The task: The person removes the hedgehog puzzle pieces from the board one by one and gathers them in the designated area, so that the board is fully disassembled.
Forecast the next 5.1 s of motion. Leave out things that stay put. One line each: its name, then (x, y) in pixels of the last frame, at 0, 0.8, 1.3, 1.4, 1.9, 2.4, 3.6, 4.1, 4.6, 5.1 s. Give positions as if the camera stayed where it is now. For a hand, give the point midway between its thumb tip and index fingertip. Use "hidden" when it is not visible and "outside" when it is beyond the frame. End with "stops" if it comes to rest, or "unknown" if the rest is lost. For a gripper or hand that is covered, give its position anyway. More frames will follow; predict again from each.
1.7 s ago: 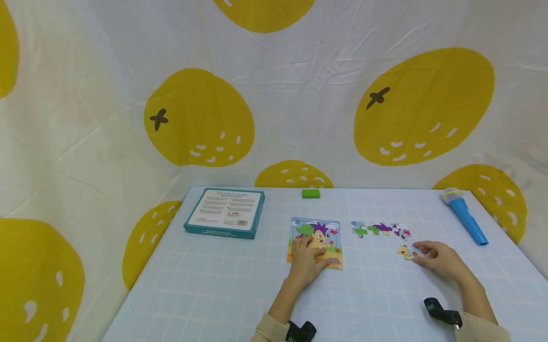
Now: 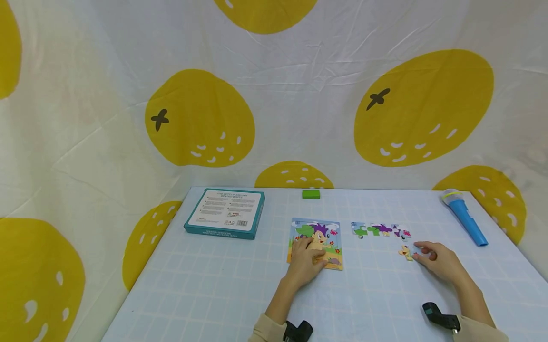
tan hedgehog torso puzzle piece: (315, 242) (315, 242) (315, 242) (315, 242) (315, 242) (315, 242) (313, 244) (315, 242) (324, 238) (357, 240)
right hand: (417, 253) (419, 250) (394, 242) (384, 239) (337, 236) (318, 241) (318, 243) (319, 237) (327, 232) (361, 234)

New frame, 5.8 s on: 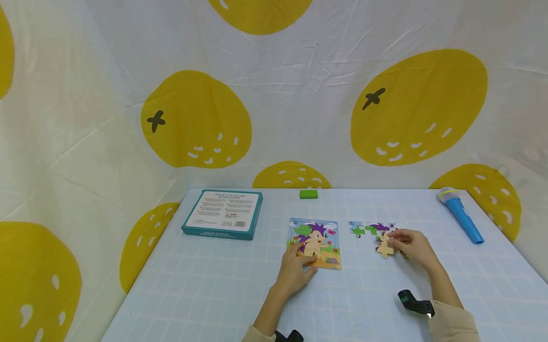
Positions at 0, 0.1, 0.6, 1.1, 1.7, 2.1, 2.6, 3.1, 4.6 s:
right hand: (390, 242) (389, 243) (388, 247) (388, 247) (382, 253) (382, 251) (383, 250) (370, 235) (303, 242)

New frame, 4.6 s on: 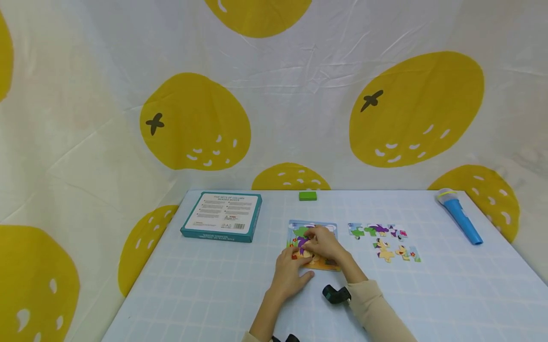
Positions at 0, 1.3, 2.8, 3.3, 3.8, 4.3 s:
puzzle piece with purple spines and red flower: (297, 244) (298, 244) (345, 239) (358, 248) stops
right hand: (302, 244) (300, 244) (346, 234) (361, 244) (357, 249) (358, 255)

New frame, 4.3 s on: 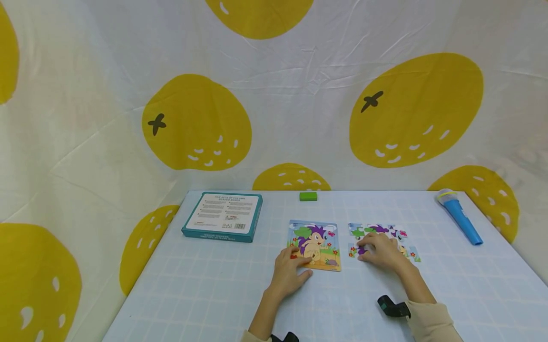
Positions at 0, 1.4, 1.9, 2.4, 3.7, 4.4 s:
right hand: (359, 255) (361, 249) (361, 248) (359, 245) (324, 256) (325, 258)

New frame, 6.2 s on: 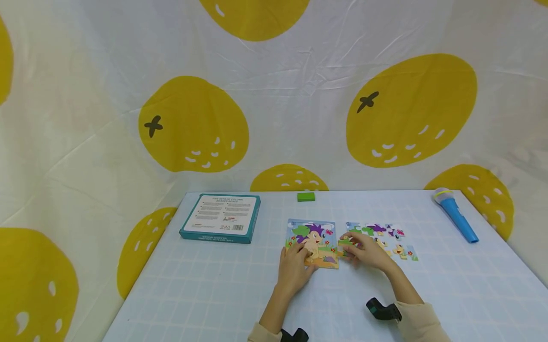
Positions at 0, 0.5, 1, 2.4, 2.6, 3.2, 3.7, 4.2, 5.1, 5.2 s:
corner puzzle piece with grass and rock: (345, 250) (394, 259) (431, 273) (418, 275) stops
right hand: (342, 247) (391, 253) (431, 269) (417, 274) (418, 274) (418, 274) (398, 251) (350, 241) (316, 253) (316, 255)

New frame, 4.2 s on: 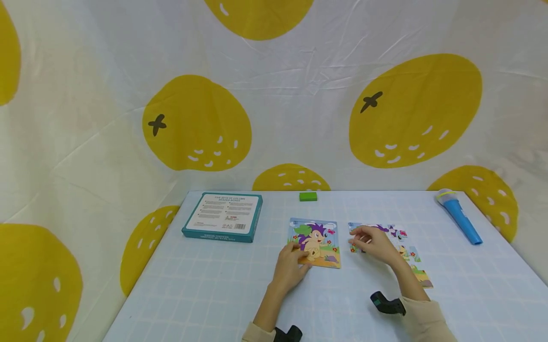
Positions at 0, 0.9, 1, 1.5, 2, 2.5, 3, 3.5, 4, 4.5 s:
hedgehog legs puzzle piece: (313, 257) (312, 257) (312, 257) (312, 257) (312, 257) (312, 257) (312, 256) (312, 255) (322, 251) (356, 252)
right hand: (352, 241) (317, 253) (318, 254) (318, 257) (317, 256) (317, 256) (318, 256) (318, 253) (328, 249) (362, 250)

